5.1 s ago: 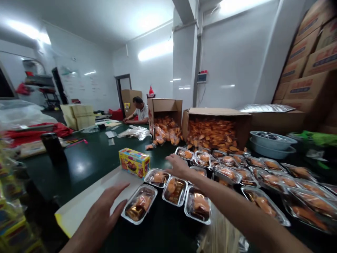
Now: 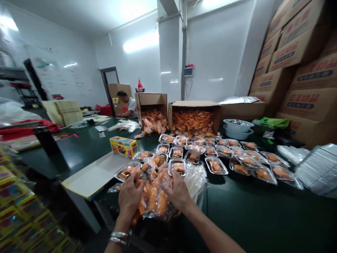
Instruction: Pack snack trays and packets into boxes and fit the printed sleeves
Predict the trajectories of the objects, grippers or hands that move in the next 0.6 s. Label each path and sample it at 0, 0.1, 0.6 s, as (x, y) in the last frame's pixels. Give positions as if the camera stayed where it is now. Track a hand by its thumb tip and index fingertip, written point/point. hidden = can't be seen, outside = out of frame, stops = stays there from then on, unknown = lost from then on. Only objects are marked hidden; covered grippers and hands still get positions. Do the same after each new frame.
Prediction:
left hand: (144, 180)/(138, 172) (142, 178)/(137, 173) (142, 191)/(140, 183)
right hand: (166, 187)/(170, 172) (167, 201)/(166, 187) (153, 227)/(145, 209)

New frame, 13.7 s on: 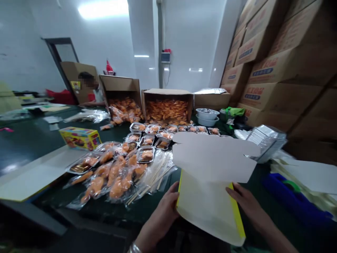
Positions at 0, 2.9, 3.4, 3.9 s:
yellow printed snack box: (210, 197) hidden hidden (202, 201)
single orange snack packet: hidden (117, 172) (119, 159) (199, 189)
left hand: (183, 195)/(186, 183) (109, 174)/(105, 167) (113, 149)/(115, 154) (189, 179)/(187, 183)

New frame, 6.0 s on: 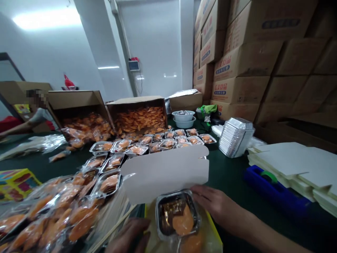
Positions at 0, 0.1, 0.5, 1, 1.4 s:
yellow printed snack box: (179, 221) (180, 223) (180, 222) (186, 233) (181, 238)
right hand: (207, 205)/(194, 202) (223, 193)/(213, 185) (205, 179)/(208, 185) (229, 225)/(212, 216) outside/(181, 234)

